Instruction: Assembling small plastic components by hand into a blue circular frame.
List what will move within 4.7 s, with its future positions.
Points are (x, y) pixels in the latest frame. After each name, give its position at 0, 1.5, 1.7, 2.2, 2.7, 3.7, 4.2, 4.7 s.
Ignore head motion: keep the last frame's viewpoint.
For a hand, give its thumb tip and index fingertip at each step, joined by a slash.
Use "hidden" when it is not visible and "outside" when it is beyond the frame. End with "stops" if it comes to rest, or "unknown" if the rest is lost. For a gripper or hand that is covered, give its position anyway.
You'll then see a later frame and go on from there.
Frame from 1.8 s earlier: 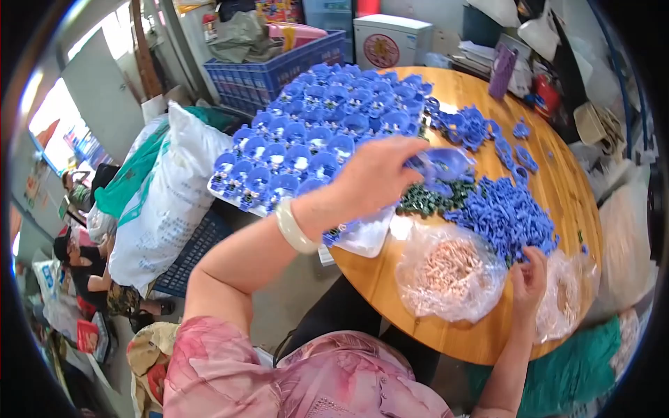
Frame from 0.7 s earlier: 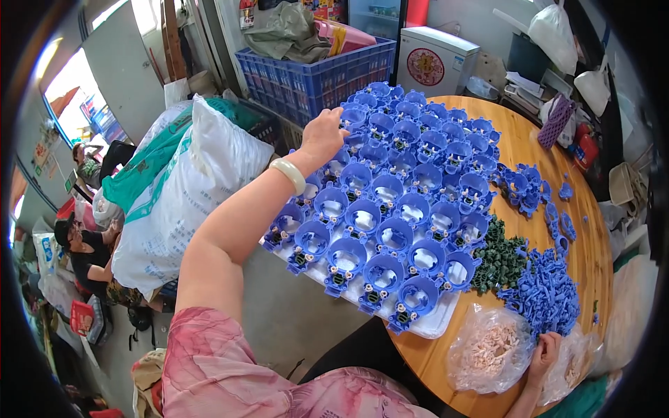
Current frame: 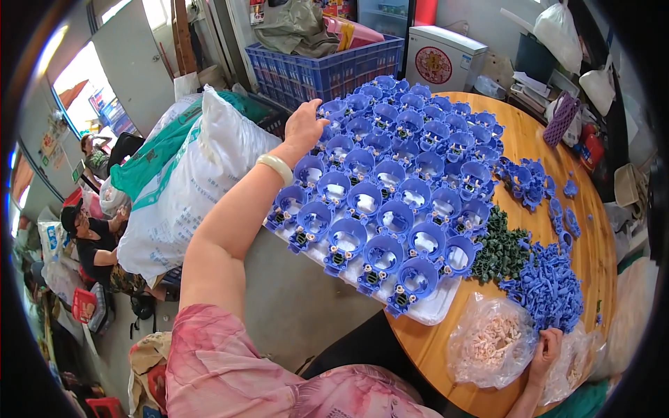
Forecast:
blue circular plastic frame: (332, 112) (523, 294) (529, 307) (530, 316) (530, 316) (377, 337) (352, 325) (352, 326)
left hand: (327, 121)/(319, 100) (492, 297)/(525, 281) (498, 308)/(533, 297) (502, 324)/(530, 312) (511, 322)/(521, 309) (355, 338)/(369, 331) (331, 329)/(344, 322) (331, 329)/(343, 322)
right hand: (544, 339)/(544, 335) (533, 304)/(534, 275) (539, 316)/(539, 289) (545, 310)/(533, 299) (552, 303)/(541, 313) (356, 122)/(354, 120) (348, 130)/(348, 134) (347, 135)/(347, 134)

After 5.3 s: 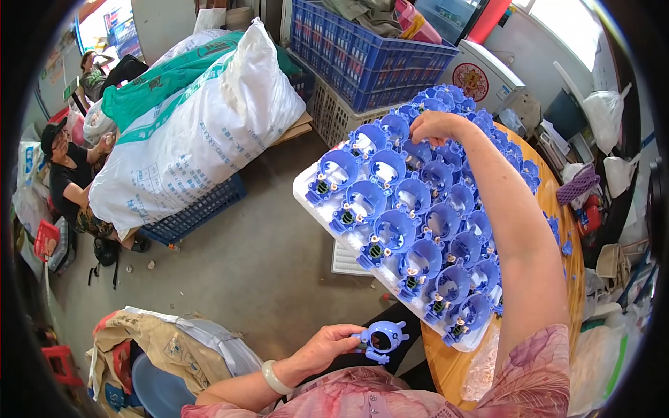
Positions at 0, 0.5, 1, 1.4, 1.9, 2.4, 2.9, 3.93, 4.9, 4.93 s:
blue circular plastic frame: (382, 339) (380, 339) (381, 339) (381, 338) (381, 342) (411, 337) (520, 365) (526, 356) (523, 361) (523, 362)
small blue plastic arm piece: hidden hidden hidden hidden hidden hidden (541, 362) (537, 365) (523, 364) (523, 365)
right hand: (416, 142)/(414, 142) (415, 144)/(416, 143) (412, 144)/(415, 142) (415, 138)/(422, 137) (438, 124)/(440, 125) (518, 265)/(511, 251) (545, 367)/(548, 353) (537, 368)/(544, 360) (525, 370)/(529, 364) (525, 369)/(529, 364)

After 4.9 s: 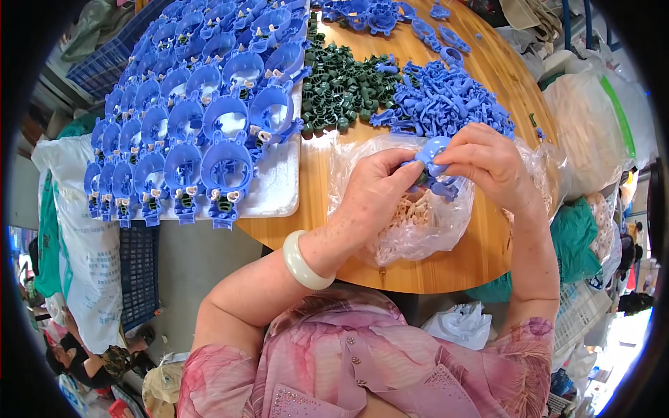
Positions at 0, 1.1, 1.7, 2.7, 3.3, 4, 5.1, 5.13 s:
blue circular plastic frame: (436, 162) (427, 171) (428, 175) (433, 175) (434, 176) (451, 167) (462, 183) (461, 181)
small blue plastic arm piece: (436, 167) (432, 156) (432, 161) (433, 160) (433, 161) (451, 172) hidden hidden
left hand: (420, 163)/(428, 160) (418, 155)/(428, 171) (420, 157)/(431, 173) (425, 163)/(433, 171) (424, 168)/(431, 172) (431, 172)/(439, 162) (426, 179)/(428, 156) (426, 177)/(428, 154)
right hand: (448, 172)/(445, 160) (444, 167)/(433, 144) (445, 167)/(433, 147) (443, 169)/(440, 153) (444, 173)/(446, 161) (476, 161)/(464, 136) (493, 183)/(488, 173) (493, 179)/(488, 164)

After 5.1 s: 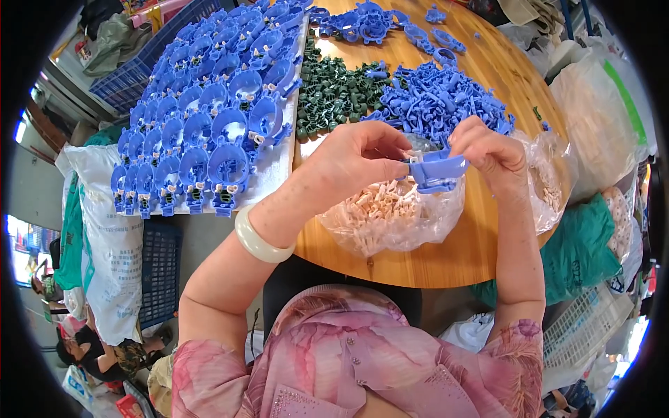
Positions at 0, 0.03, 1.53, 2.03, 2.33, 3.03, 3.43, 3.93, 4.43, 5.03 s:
blue circular plastic frame: (437, 169) (436, 167) (150, 89) (150, 93) hidden hidden hidden hidden hidden hidden
blue circular plastic frame: hidden hidden hidden hidden hidden hidden (384, 53) (440, 62) (461, 127) (379, 19)
bunch of blue plastic frames: (364, 23) (364, 23) (364, 23) (364, 23) (364, 23) (374, 31) (371, 54) (370, 56) stops
left hand: (401, 168)/(406, 147) (400, 166)/(405, 145) (149, 97)/(138, 95) (148, 101)/(139, 96) (152, 56)/(151, 54) (381, 21)/(369, 0) (397, 43)/(389, 25) (447, 47)/(441, 41) (447, 125)/(451, 128) (371, 40)/(384, 27)
right hand: (470, 166)/(462, 156) (470, 162)/(461, 147) (447, 161)/(437, 146) (445, 161)/(434, 148) (449, 145)/(443, 141) (459, 136)/(457, 129) (451, 141)/(449, 134) (463, 123)/(462, 111) (474, 114)/(470, 105) (435, 113)/(428, 108)

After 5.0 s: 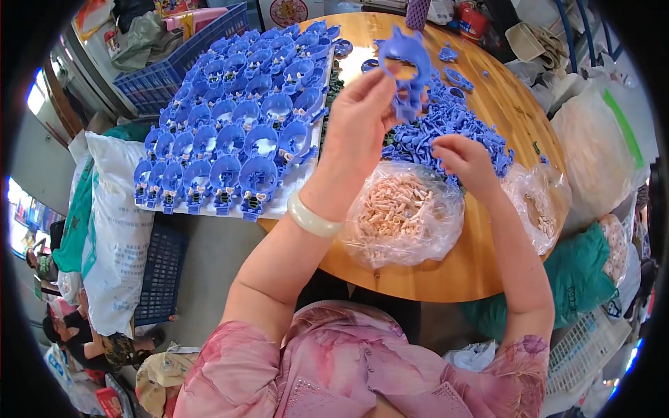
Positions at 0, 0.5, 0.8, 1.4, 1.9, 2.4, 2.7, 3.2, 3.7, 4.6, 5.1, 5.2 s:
blue circular plastic frame: (403, 65) (384, 72) (384, 80) (426, 113) (436, 118) (440, 121) (440, 122) (446, 130) (453, 145) (443, 125) stops
small dark green plastic piece: hidden hidden (394, 139) (437, 141) (438, 144) (435, 147) (435, 149) (438, 156) (439, 169) (439, 151) stops
left hand: (396, 83)/(407, 72) (367, 80)/(385, 79) (374, 88)/(388, 89) (414, 123)/(422, 117) (422, 129)/(431, 122) (423, 130)/(433, 124) (419, 130)/(431, 126) (432, 141)/(439, 135) (434, 152)/(442, 150) (430, 140)/(437, 125) stops
right hand: (443, 147)/(437, 142) (374, 148)/(375, 139) (403, 147)/(408, 140) (440, 151)/(445, 135) (441, 155)/(447, 148) (439, 161)/(447, 151) (444, 163)/(448, 152) (446, 165)/(446, 153) (456, 174)/(451, 165) (447, 156)/(447, 155) (446, 155)/(452, 156) (447, 155)/(454, 156)

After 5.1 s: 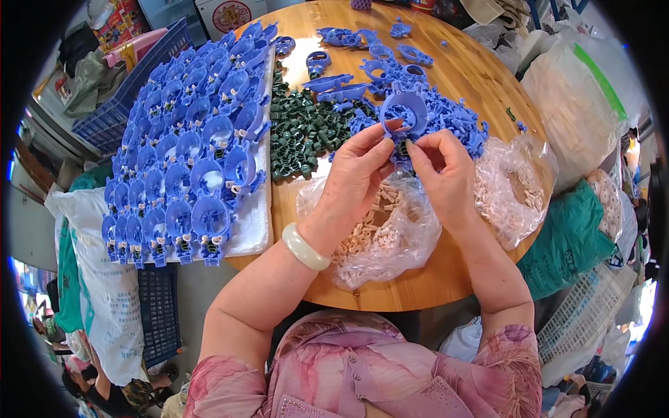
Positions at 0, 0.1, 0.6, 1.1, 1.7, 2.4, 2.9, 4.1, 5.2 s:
blue circular plastic frame: (403, 117) (403, 117) (400, 120) (399, 118) (396, 117) (376, 107) (384, 110) (414, 120) (413, 120)
small dark green plastic piece: (402, 149) (402, 149) (399, 151) (394, 150) (389, 148) (377, 132) (383, 138) hidden hidden
tiny pale pink plastic piece: hidden hidden hidden hidden hidden hidden (410, 182) (401, 145) (407, 148)
left hand: (390, 140)/(397, 121) (390, 140)/(396, 121) (387, 137)/(394, 122) (381, 132)/(391, 122) (376, 131)/(389, 124) (356, 116)/(376, 113) (364, 121)/(381, 118) (398, 145)/(405, 126) (404, 156)/(403, 119)
right hand: (410, 150)/(417, 150) (411, 150)/(420, 149) (408, 151)/(413, 146) (402, 159)/(401, 149) (402, 159)/(402, 147) (385, 209)/(384, 199) (412, 188)/(412, 183) (419, 150)/(416, 143) (417, 157)/(418, 152)

